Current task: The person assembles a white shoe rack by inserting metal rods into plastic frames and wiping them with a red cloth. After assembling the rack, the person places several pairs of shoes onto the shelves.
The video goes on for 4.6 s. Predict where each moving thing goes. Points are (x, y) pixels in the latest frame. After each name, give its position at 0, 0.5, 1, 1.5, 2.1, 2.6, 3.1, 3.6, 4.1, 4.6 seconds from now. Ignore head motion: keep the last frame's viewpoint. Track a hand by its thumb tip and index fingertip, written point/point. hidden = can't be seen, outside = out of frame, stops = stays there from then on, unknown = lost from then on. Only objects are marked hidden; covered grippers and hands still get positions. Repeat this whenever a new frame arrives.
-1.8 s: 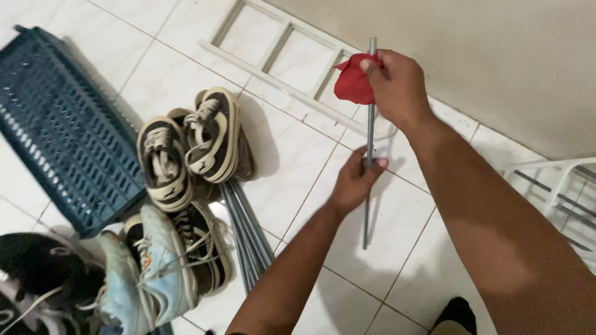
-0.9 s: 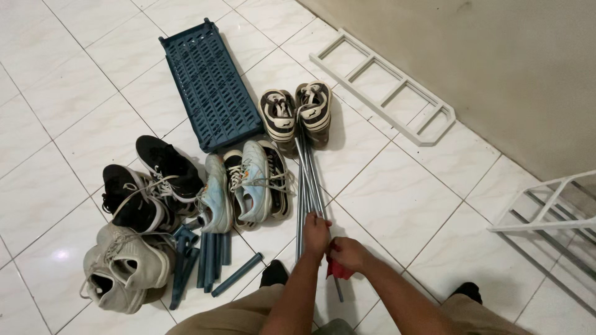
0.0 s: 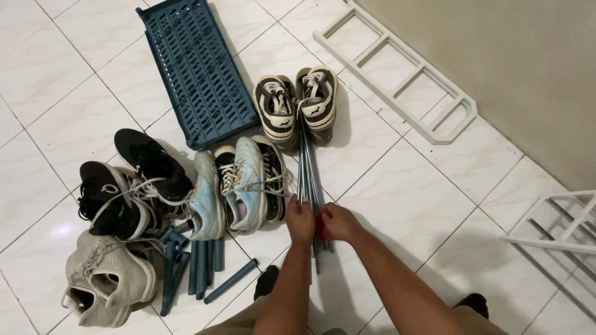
red cloth: (323, 227) (399, 236) (555, 265) (584, 278) outside outside outside outside outside outside
left hand: (304, 200)/(296, 195) (330, 207)/(315, 197) (461, 207)/(430, 178) outside outside outside outside outside outside outside
right hand: (324, 214)/(322, 212) (408, 240)/(403, 231) (580, 266)/(559, 252) outside/(592, 260) outside outside outside outside outside outside

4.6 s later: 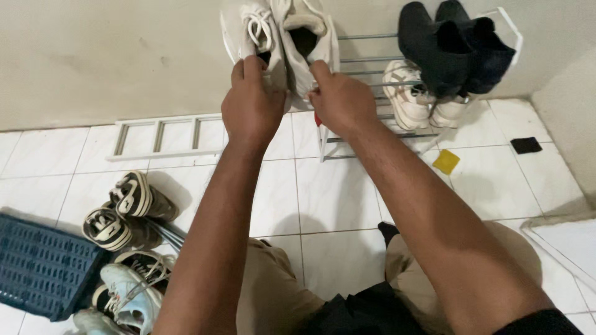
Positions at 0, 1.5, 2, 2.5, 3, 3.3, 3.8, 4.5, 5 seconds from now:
red cloth: (318, 119) hidden hidden hidden (398, 104) (442, 76) (444, 71) (408, 67) (377, 64)
beige sneaker, left foot: (255, 42) (268, 114) (265, 122) (254, 126) stops
beige sneaker, right foot: (307, 42) (286, 104) (282, 110) (275, 119) stops
black dress shoe, left foot: (434, 51) (434, 51) (434, 51) (434, 51) (434, 51) (434, 51) (405, 11) outside outside
black dress shoe, right foot: (480, 48) (480, 48) (480, 48) (480, 48) (480, 48) (480, 48) (448, 1) outside outside
left hand: (281, 92)/(261, 68) (283, 155)/(274, 140) (279, 161)/(268, 135) (289, 157)/(274, 141) (355, 119)/(347, 105) (392, 75)/(385, 34) (414, 48)/(421, 16) (403, 44)/(412, 14) (308, 61)/(305, 23)
right hand: (309, 94)/(318, 77) (296, 147)/(300, 141) (305, 147)/(298, 135) (329, 144)/(329, 141) (397, 82)/(408, 87) (459, 56)/(479, 45) (455, 52)/(483, 3) (434, 59)/(452, 33) (354, 67)/(377, 41)

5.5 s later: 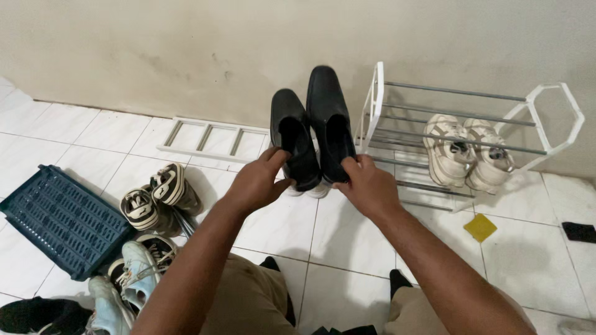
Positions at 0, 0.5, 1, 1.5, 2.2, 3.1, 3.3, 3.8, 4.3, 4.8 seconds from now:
red cloth: hidden hidden hidden hidden hidden hidden (404, 208) (472, 182) (486, 203) hidden
black dress shoe, left foot: (293, 138) (298, 152) (301, 150) (304, 149) (311, 146) (314, 140) stops
black dress shoe, right foot: (330, 125) (324, 150) (326, 150) (330, 150) (333, 147) stops
left hand: (290, 184)/(288, 156) (296, 184)/(298, 165) (304, 182)/(305, 162) (307, 182)/(297, 160) (305, 178)/(304, 165) (312, 170)/(301, 146) (324, 162)/(319, 147) (399, 182)/(400, 162) (441, 169)/(445, 142) (446, 155)/(445, 149)
right hand: (333, 188)/(346, 168) (325, 191)/(334, 174) (327, 184)/(334, 179) (336, 186)/(343, 167) (338, 178)/(342, 172) (355, 188)/(358, 180) (389, 194)/(390, 186) (482, 175)/(497, 167) (485, 173)/(497, 145) (489, 163)/(493, 156)

